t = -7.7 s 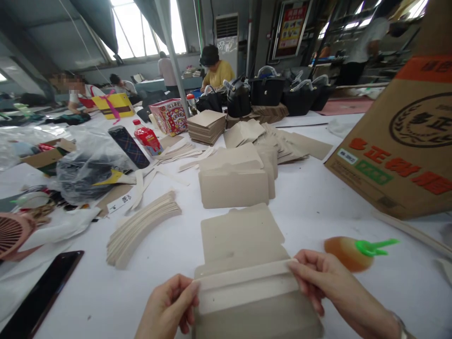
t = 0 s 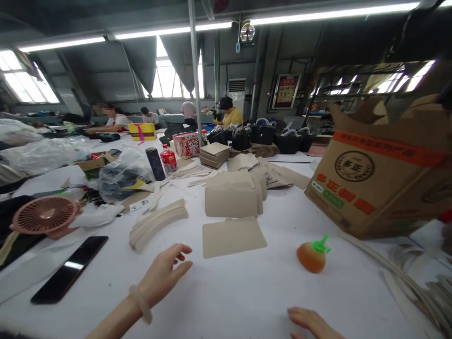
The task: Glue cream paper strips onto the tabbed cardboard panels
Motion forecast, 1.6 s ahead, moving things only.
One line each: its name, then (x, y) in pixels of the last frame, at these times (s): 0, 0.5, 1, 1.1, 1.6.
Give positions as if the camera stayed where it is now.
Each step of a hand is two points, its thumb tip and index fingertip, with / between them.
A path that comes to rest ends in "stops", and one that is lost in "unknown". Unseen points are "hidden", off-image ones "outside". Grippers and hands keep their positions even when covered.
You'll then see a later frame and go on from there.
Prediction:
tabbed cardboard panel: (233, 237) (231, 243) (237, 251) (237, 251) (233, 261)
glue bottle with green nozzle: (312, 256) (312, 256) (312, 256) (312, 256) (331, 264)
left hand: (191, 261)/(194, 256) (210, 274)/(215, 261) (228, 293)/(230, 271) (232, 292)/(235, 271) (230, 300)/(236, 281)

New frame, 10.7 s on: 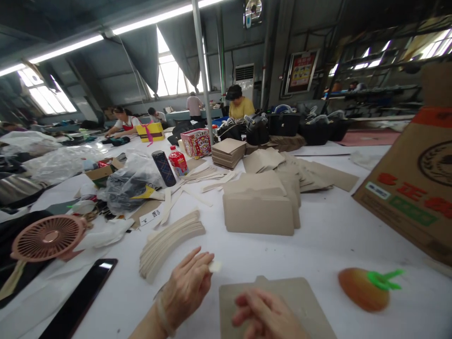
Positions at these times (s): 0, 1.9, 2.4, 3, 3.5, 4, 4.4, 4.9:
cream paper strip: (212, 267) (269, 329) (268, 316) (274, 316) stops

